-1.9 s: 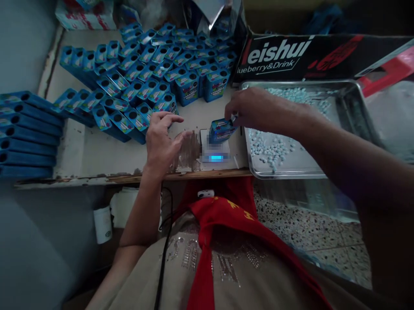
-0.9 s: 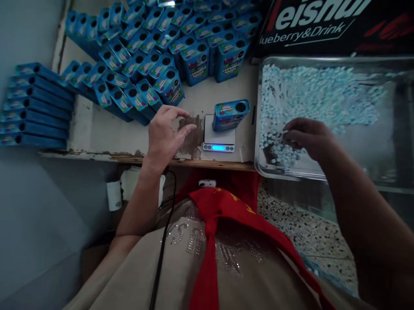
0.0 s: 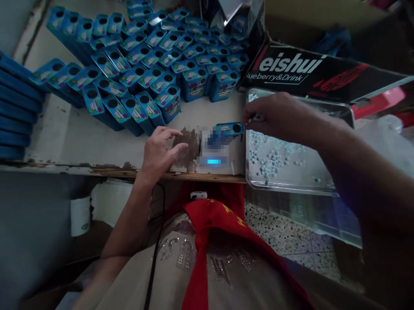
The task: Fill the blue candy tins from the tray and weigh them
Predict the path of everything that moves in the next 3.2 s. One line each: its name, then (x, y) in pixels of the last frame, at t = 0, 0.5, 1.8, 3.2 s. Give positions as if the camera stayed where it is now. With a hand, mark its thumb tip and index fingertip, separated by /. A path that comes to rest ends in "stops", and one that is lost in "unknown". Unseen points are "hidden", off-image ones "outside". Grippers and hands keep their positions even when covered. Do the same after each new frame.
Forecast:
left hand: (185, 145)/(182, 137) (180, 143)/(175, 135) (193, 146)/(184, 141) (201, 133)/(199, 130)
right hand: (249, 123)/(243, 127) (241, 125)/(234, 128) (259, 136)/(266, 135) (253, 160)/(248, 156)

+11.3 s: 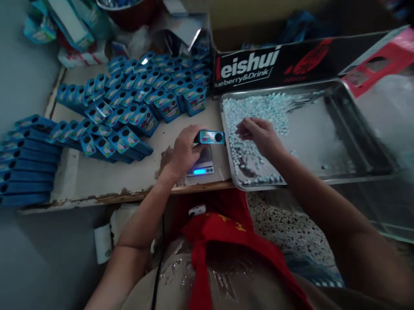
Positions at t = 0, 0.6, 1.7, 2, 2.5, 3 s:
blue candy tin: (210, 139) (227, 116) (196, 150) stops
left hand: (207, 143)/(209, 134) (224, 121)/(222, 110) (162, 170)/(148, 155) (156, 174)/(146, 160) (165, 175)/(158, 164) (172, 170)/(166, 160)
right hand: (238, 119)/(237, 130) (243, 118)/(239, 121) (221, 134)/(220, 136) (218, 137)/(211, 136) (198, 142)/(202, 143) (189, 143)/(199, 143)

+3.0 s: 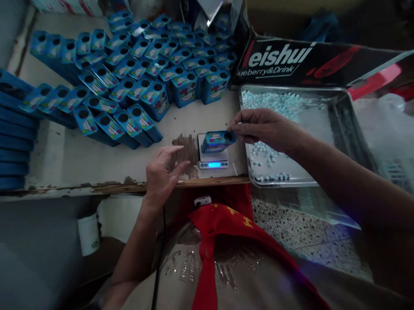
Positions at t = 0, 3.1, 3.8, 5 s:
blue candy tin: (218, 141) (218, 141) (218, 141) (278, 127)
handful of pale blue candies: hidden hidden (271, 131) (314, 117)
left hand: (191, 159)/(185, 147) (123, 184)/(120, 159) (170, 157)/(160, 145) (278, 136)/(277, 122)
right hand: (226, 130)/(233, 132) (249, 171)/(244, 142) (263, 125)/(268, 129) (342, 77)/(316, 102)

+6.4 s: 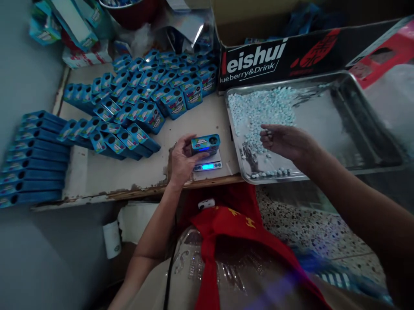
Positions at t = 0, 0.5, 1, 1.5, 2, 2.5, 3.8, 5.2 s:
blue candy tin: (204, 146) (206, 146) (206, 146) (206, 146) (228, 134) (224, 132) (224, 134) outside
handful of pale blue candies: (268, 135) (233, 134) (220, 131) hidden hidden hidden hidden hidden
left hand: (209, 152)/(194, 137) (164, 156)/(155, 152) (168, 156)/(158, 151) (211, 153)/(199, 137) (218, 138)/(229, 127) (215, 136)/(224, 126) (215, 138)/(226, 127) (8, 78)/outside
right hand: (259, 130)/(265, 126) (221, 133)/(219, 131) (215, 134)/(211, 135) (245, 127)/(240, 122) (238, 131)/(238, 130) (231, 131)/(232, 127) (229, 132)/(232, 128) unknown

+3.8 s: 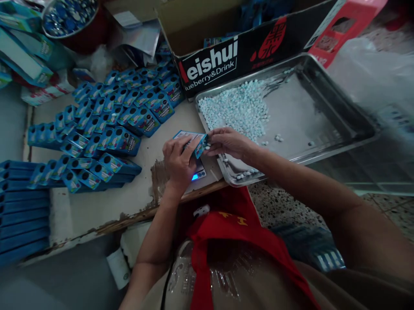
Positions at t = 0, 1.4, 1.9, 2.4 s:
blue candy tin: (199, 147) outside (24, 169) (28, 171)
left hand: (192, 152)/(200, 139) outside (37, 166)/(21, 165) (47, 177)/(22, 159)

